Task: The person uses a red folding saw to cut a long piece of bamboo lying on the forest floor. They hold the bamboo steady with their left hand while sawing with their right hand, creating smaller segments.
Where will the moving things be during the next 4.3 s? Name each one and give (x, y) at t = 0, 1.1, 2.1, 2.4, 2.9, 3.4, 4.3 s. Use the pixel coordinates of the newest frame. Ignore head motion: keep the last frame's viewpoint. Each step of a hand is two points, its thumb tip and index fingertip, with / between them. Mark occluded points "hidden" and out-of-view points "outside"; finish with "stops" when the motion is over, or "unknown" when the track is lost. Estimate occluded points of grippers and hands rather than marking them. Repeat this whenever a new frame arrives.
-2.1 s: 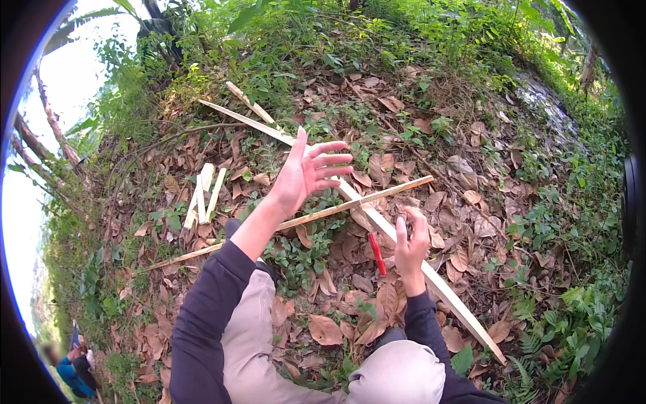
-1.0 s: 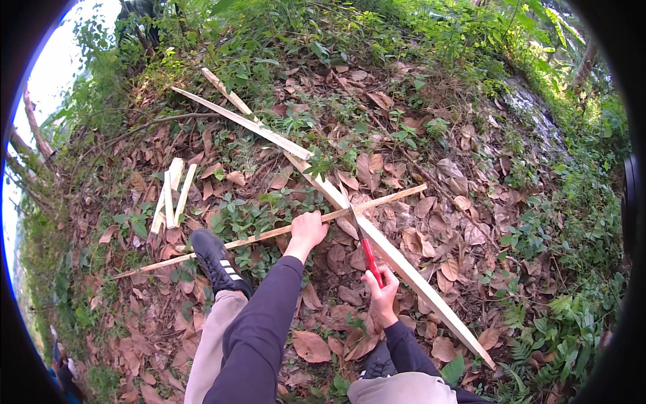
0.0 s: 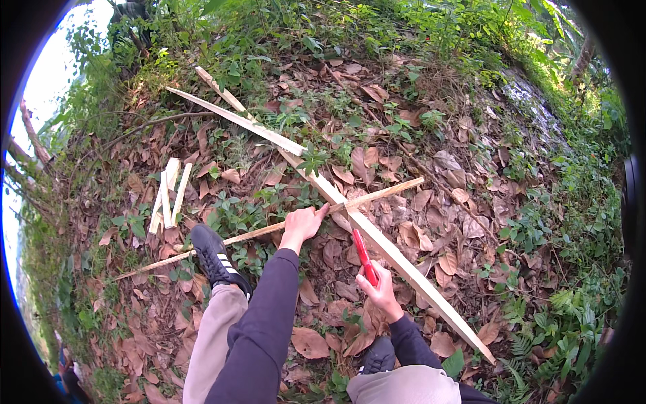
red-handled saw: (356, 233) (361, 236) (358, 234) (356, 230) (357, 234) (371, 235) (384, 252)
left hand: (328, 206)/(313, 217) (324, 213)/(315, 221) (319, 208)/(312, 219) (320, 208)/(314, 221) (322, 213)/(316, 222) (317, 207)/(312, 222) (326, 225)/(314, 221)
right hand: (357, 274)/(362, 277) (362, 273)/(370, 283) (362, 271)/(368, 279) (359, 269)/(367, 278) (364, 274)/(370, 281) (382, 282)/(387, 291) (397, 293)/(402, 294)

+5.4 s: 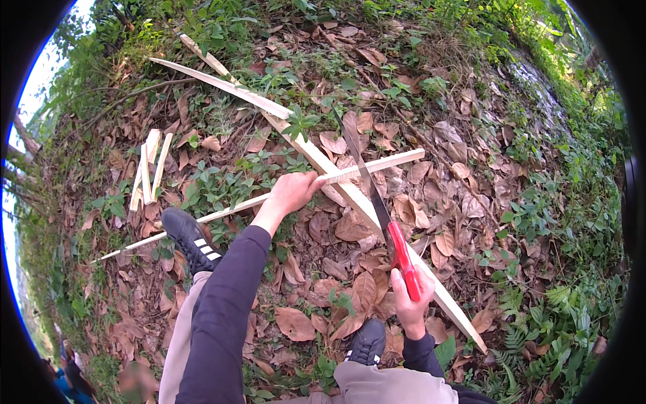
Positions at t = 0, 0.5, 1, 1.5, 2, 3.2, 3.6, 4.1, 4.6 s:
red-handled saw: (390, 224) (364, 229) (360, 231) (357, 223) (361, 224) (360, 231) (362, 239) (356, 221) (348, 205)
left hand: (322, 181)/(309, 184) (318, 196)/(305, 189) (312, 190)/(304, 186) (309, 186)/(303, 184) (323, 174)/(300, 192) (321, 178)/(297, 192) stops
right hand: (395, 271)/(399, 279) (372, 268)/(374, 276) (363, 271)/(364, 277) (362, 264)/(364, 271) (367, 262)/(369, 269) (364, 270)/(367, 277) (364, 277)/(366, 282) (361, 259)/(362, 268) (352, 246)/(355, 254)

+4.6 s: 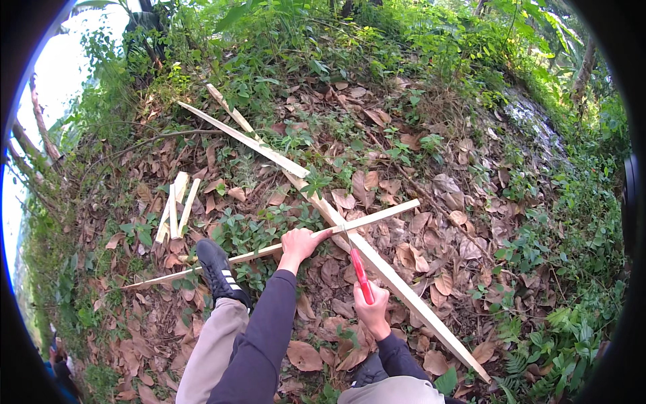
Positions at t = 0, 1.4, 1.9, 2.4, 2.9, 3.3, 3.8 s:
red-handled saw: (354, 251) (360, 259) (356, 263) (363, 272) (353, 247) (355, 253) (350, 235)
right hand: (358, 285)/(360, 293) (361, 300)/(369, 310) (356, 304)/(365, 314) (362, 308)/(370, 318) (353, 286)/(359, 296) (353, 292)/(362, 303) (350, 273)/(356, 284)

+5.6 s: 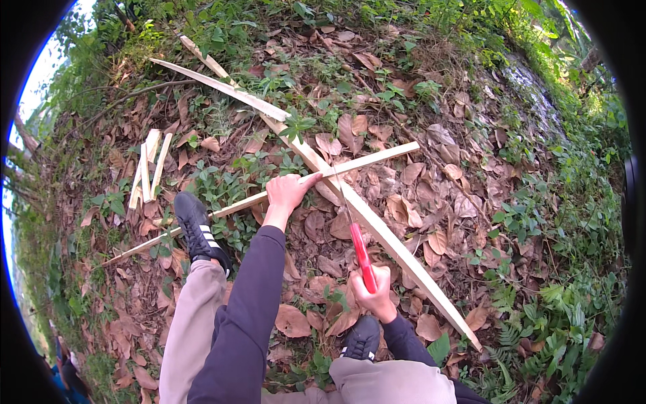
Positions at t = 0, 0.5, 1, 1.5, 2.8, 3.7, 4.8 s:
red-handled saw: (354, 226) (348, 216) (348, 215) (355, 224) (358, 205) (348, 198) (356, 225)
right hand: (354, 272)/(365, 284) (348, 263)/(357, 273) (348, 263)/(356, 273) (353, 271)/(359, 281) (357, 248)/(364, 260) (350, 240)/(359, 252) (357, 270)/(365, 280)

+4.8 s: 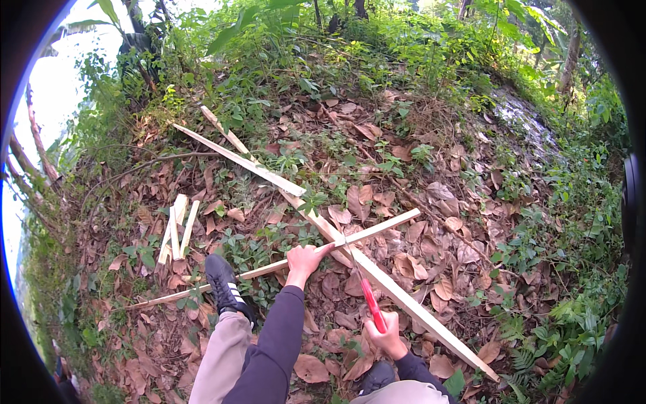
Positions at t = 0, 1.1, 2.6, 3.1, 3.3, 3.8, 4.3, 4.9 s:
red-handled saw: (364, 282) (350, 256) (348, 254) (352, 251) (353, 251) (358, 266) (358, 267) (371, 263)
left hand: (333, 248)/(313, 256) (330, 248)/(310, 258) (334, 255)/(313, 263) (323, 244)/(312, 259) (319, 246)/(314, 260) (320, 244)/(314, 259) (328, 257)/(316, 253) (323, 255)/(304, 267)
right hand: (368, 320)/(376, 328) (352, 294)/(360, 303) (351, 289)/(358, 296) (351, 283)/(358, 293) (354, 280)/(355, 286) (361, 299)/(363, 308) (360, 299)/(364, 308) (375, 296)/(378, 304)

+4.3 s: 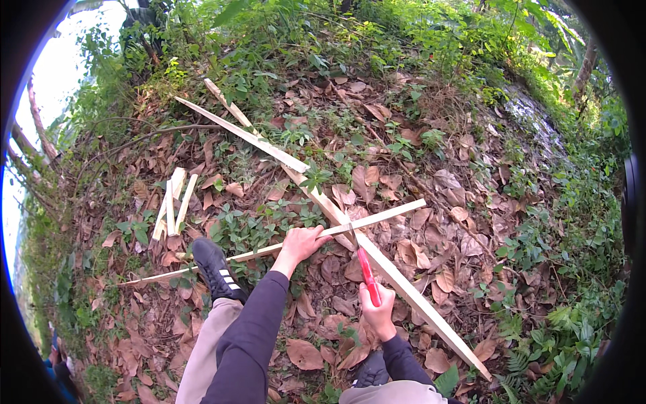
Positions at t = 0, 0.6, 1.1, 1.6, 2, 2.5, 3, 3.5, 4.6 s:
red-handled saw: (361, 250) (375, 247) (376, 245) (376, 241) (375, 243) (380, 248) (379, 238) (380, 246) (384, 253)
long thin bamboo strip: (275, 248) (277, 247) (291, 243) stops
left hand: (330, 237)/(318, 233) (325, 235)/(304, 246) (351, 257)/(336, 250) (370, 252)/(370, 251) (368, 251)/(371, 248) (351, 242)/(339, 257) (367, 249)/(367, 247) (362, 251)/(378, 248) (331, 219)/(322, 234)
right hand: (362, 285)/(365, 295) (378, 282)/(380, 291) (382, 277)/(381, 285) (382, 276)/(381, 276) (382, 274)/(381, 278) (386, 280)/(384, 283) (385, 274)/(383, 273) (390, 279)/(392, 292) (389, 287)/(389, 297)

